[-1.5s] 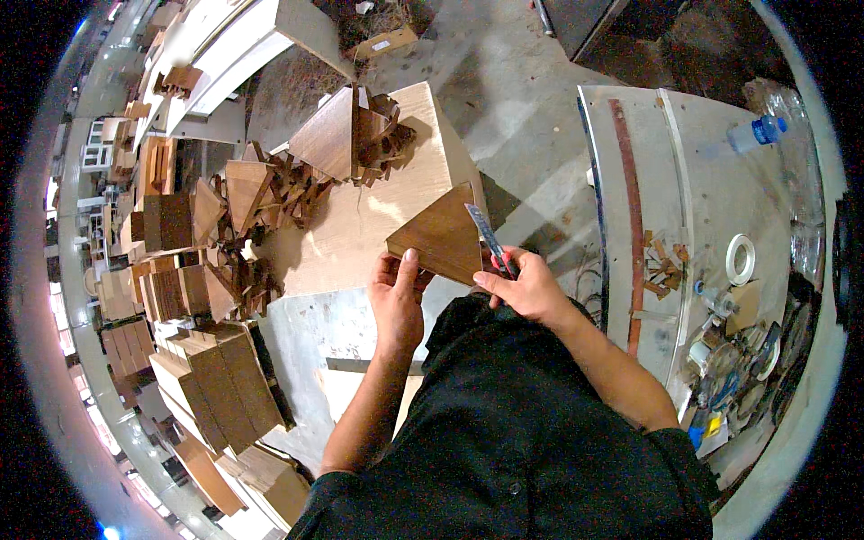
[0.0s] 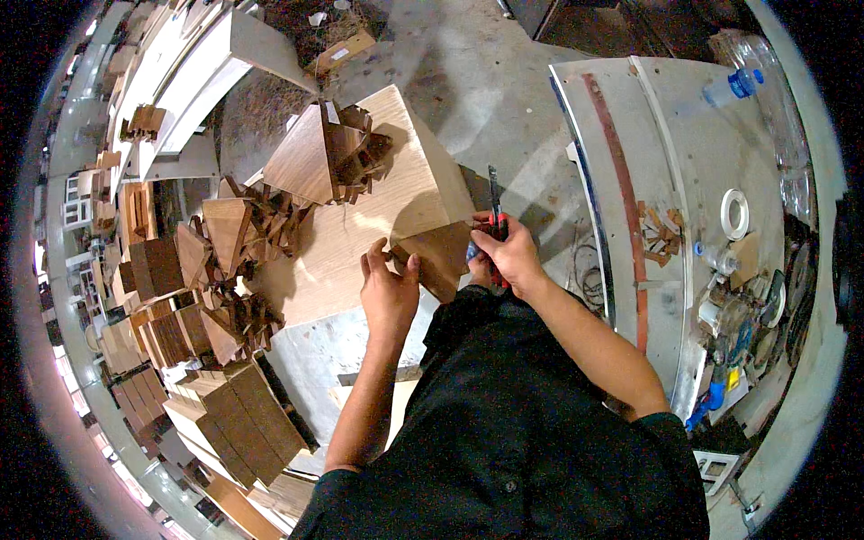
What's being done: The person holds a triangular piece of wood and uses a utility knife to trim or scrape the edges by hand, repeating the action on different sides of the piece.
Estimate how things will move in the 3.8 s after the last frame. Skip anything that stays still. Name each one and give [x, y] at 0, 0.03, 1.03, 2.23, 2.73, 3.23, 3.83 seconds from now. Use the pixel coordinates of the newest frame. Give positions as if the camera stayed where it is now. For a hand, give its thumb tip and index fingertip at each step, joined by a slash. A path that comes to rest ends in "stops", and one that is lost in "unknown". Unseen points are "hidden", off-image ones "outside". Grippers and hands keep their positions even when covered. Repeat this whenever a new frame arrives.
triangular brown wood piece: [439, 255] [438, 256] [455, 247] [467, 262] stops
red and black utility knife: [497, 220] [496, 220] [502, 229] [514, 280] [501, 282] [501, 287] [520, 300]
left hand: [415, 260]/[383, 243] [417, 260]/[385, 242] [472, 256]/[457, 217] [482, 275]/[470, 235] [481, 272]/[469, 241] stops
right hand: [473, 234]/[475, 222] [473, 234]/[475, 222] [474, 241]/[483, 231] [519, 306]/[527, 293] [506, 299]/[519, 301] [510, 301]/[519, 300] [525, 299]/[535, 300]

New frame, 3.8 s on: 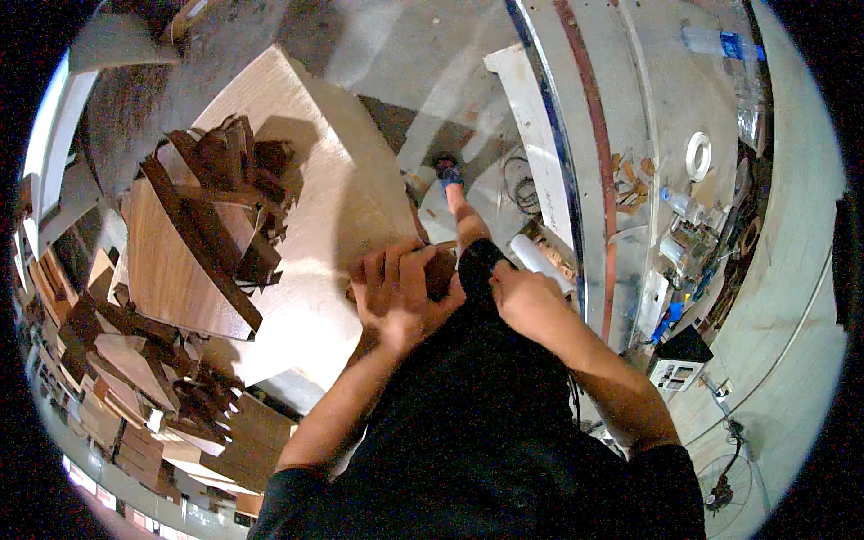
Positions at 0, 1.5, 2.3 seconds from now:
red and black utility knife: [491, 281] [473, 288] [483, 276]
right hand: [498, 280]/[507, 277] [497, 314]/[500, 303] [488, 285]/[498, 283]

